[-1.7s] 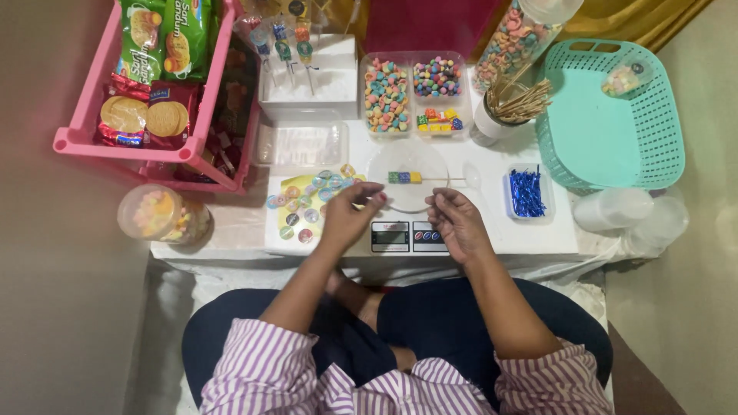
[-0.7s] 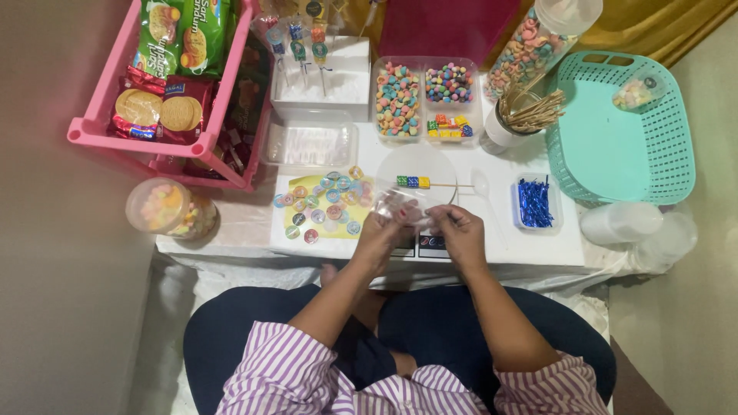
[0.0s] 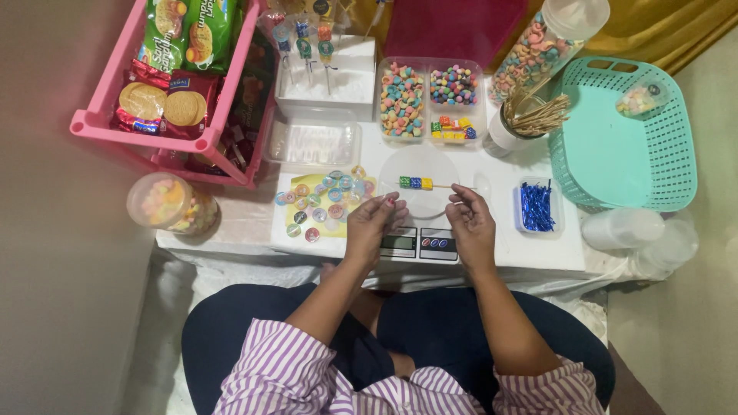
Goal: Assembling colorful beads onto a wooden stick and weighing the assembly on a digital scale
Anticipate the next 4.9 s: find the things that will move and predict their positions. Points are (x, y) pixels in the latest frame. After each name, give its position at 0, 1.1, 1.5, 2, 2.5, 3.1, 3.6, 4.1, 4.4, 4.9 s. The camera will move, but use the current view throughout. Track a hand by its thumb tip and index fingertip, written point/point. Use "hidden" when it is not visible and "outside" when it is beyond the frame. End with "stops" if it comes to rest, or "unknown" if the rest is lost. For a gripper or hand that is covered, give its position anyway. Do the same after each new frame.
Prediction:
wooden stick with green, blue and yellow beads: (423, 183) (423, 183) (423, 183) (432, 179) (437, 179) (432, 184) (415, 193) (394, 197) stops
small clear plastic bag: (417, 205) (417, 203) (381, 194) (357, 189) (346, 184) (350, 186) (376, 190) (385, 195) stops
left hand: (393, 199)/(396, 194) (397, 199)/(396, 200) (383, 191)/(383, 192) (364, 181)/(369, 180) (353, 178)/(359, 177) (352, 178)/(358, 178) (378, 186)/(377, 181) (405, 206)/(398, 203) (408, 205)/(403, 197) (409, 206)/(402, 194)
right hand: (450, 203)/(458, 187) (450, 202)/(447, 200) (467, 198)/(463, 183) (473, 194)/(471, 192) (477, 194)/(475, 191) (472, 195)/(469, 192) (457, 202)/(454, 199) (436, 212)/(434, 206) stops

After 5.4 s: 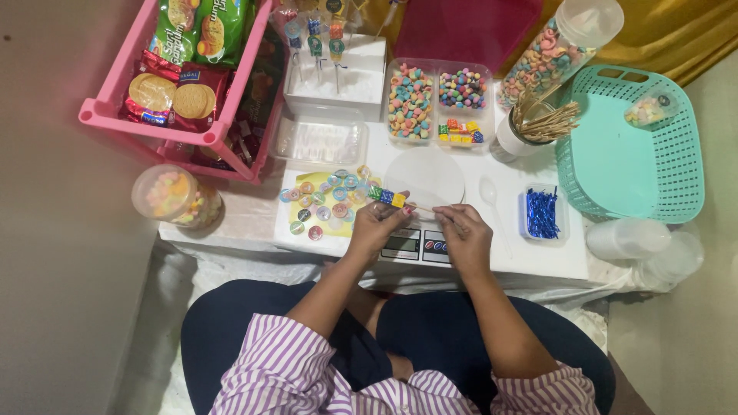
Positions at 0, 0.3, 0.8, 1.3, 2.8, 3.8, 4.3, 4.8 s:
wooden stick with green, blue and yellow beads: (395, 199) (395, 200) (395, 201) (381, 194) (421, 210) (410, 198) (399, 190) (403, 189)
small clear plastic bag: (389, 198) (389, 198) (388, 200) (374, 189) (422, 203) (410, 194) stops
left hand: (414, 207)/(407, 205) (414, 208)/(410, 204) (416, 209)/(412, 202) (397, 204)/(398, 195) (419, 223)/(415, 213) (410, 212)/(405, 201) (401, 203)/(395, 192) (403, 204)/(397, 192)
right hand: (440, 216)/(435, 210) (441, 216)/(436, 210) (440, 215)/(436, 209) (457, 206)/(449, 203) (417, 238)/(427, 211) (408, 244)/(414, 220) (411, 251)/(419, 212) (415, 249)/(424, 209)

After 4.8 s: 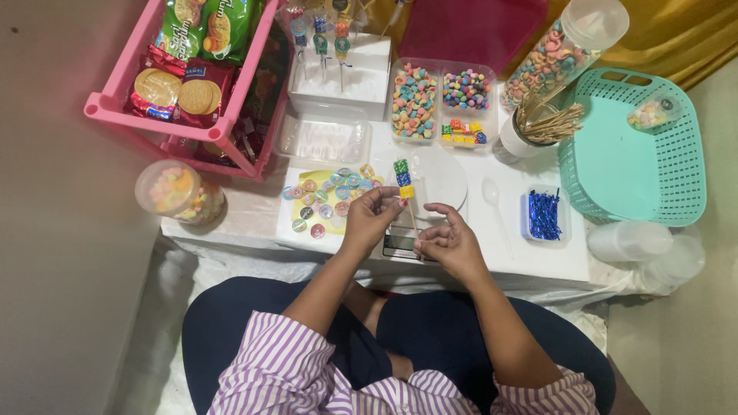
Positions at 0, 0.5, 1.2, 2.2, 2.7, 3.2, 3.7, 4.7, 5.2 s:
wooden stick with green, blue and yellow beads: (406, 188) (408, 189) (407, 193) (414, 205) (413, 205) (416, 209) (426, 217) (438, 210) (439, 215)
small clear plastic bag: (407, 194) (409, 194) (410, 196) (413, 195) (413, 194) (415, 199) (428, 206) (443, 200) (445, 204)
left hand: (406, 203)/(399, 191) (407, 206)/(402, 194) (407, 209)/(404, 199) (412, 217)/(410, 211) (413, 218)/(412, 212) (413, 222)/(413, 216) (421, 228)/(423, 216) (430, 233)/(430, 224) (425, 237)/(429, 226)
right hand: (416, 248)/(426, 208) (416, 248)/(424, 212) (419, 249)/(424, 215) (421, 232)/(430, 205) (426, 226)/(430, 220) (418, 230)/(423, 221) (422, 231)/(423, 226) (431, 224)/(434, 222) (428, 226)/(433, 227)

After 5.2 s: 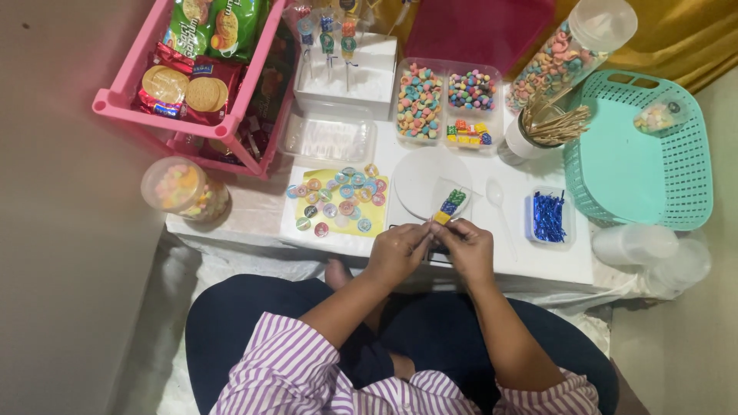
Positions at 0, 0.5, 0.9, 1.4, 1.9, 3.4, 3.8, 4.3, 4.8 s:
wooden stick with green, blue and yellow beads: (444, 214) (444, 218) (441, 219) (456, 222) (427, 208) (418, 200) stops
small clear plastic bag: (450, 204) (449, 205) (447, 206) (462, 210) (430, 196) (424, 189) stops
left hand: (430, 236)/(434, 226) (436, 235)/(437, 229) (439, 234)/(436, 237) (443, 242)/(450, 240) (429, 227)/(426, 232) (412, 212)/(418, 222) stops
right hand: (433, 226)/(437, 226) (430, 231)/(436, 228) (427, 236)/(438, 239) (439, 236)/(449, 232) (502, 205)/(508, 185) (572, 207)/(571, 200) (571, 216)/(563, 204) (542, 215)/(546, 216) (543, 220)/(542, 217)

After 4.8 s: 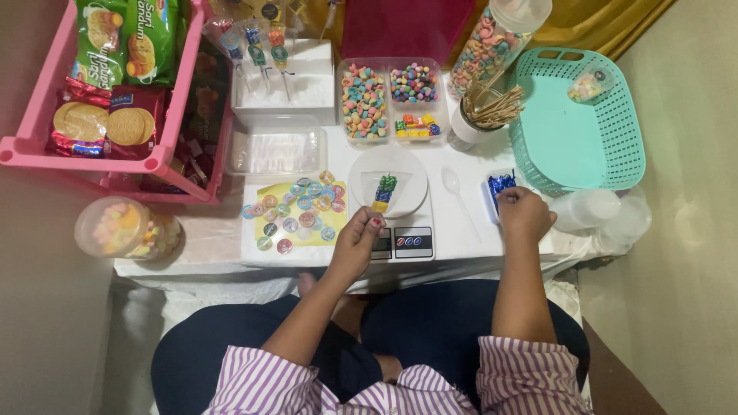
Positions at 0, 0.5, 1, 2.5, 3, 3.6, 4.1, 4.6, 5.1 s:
wooden stick with green, blue and yellow beads: (381, 204) (386, 208) (407, 217) (410, 210) (405, 209) (386, 210) (394, 213) (405, 223) (417, 223)
small clear plastic bag: (384, 191) (391, 195) (415, 204) (416, 198) (411, 197) (389, 197) (400, 198) (410, 210) (425, 212)
blue metallic twist tie: hidden (507, 172) hidden hidden hidden (382, 228) (392, 232) hidden hidden
left hand: (375, 216)/(383, 225) (383, 220)/(390, 230) (398, 233)/(405, 238) (399, 237)/(393, 230) (391, 229)/(389, 224) (376, 220)/(375, 219) (388, 224)/(384, 226) (397, 233)/(396, 235) (403, 233)/(401, 234)
right hand: (502, 200)/(501, 198) (520, 186)/(518, 181) (405, 228)/(408, 228) (396, 231)/(393, 227) (395, 228)/(388, 224) (388, 231)/(384, 229) (395, 226)/(397, 229) (405, 225)/(407, 230) (404, 229)/(407, 217)

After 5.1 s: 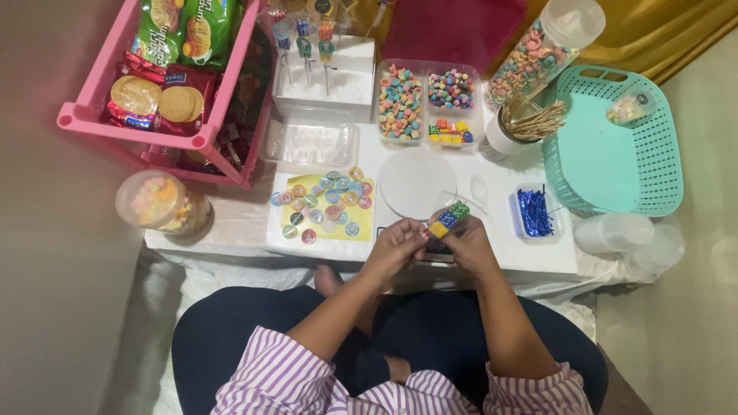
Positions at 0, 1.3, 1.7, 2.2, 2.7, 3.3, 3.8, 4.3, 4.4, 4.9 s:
wooden stick with green, blue and yellow beads: (442, 226) (430, 215) (444, 224) (424, 212) (418, 209) (423, 214) (424, 214) (419, 208) (423, 211) (427, 214)
small clear plastic bag: (451, 216) (437, 204) (453, 213) (427, 197) (419, 195) (425, 200) (428, 200) (422, 194) (427, 197) (431, 201)
left hand: (428, 235)/(425, 235) (422, 230)/(415, 227) (433, 243)/(428, 233) (422, 232)/(419, 229) (420, 232)/(419, 229) (422, 233)/(417, 229) (420, 231)/(417, 228) (420, 229)/(413, 223) (420, 232)/(416, 227) (421, 237)/(417, 232)
right hand: (428, 231)/(432, 219) (425, 228)/(422, 229) (432, 232)/(436, 238) (426, 224)/(433, 222) (422, 230)/(421, 224) (430, 222)/(429, 228) (424, 221)/(431, 216) (422, 223)/(422, 223) (422, 227)/(425, 232) (433, 218)/(432, 204)

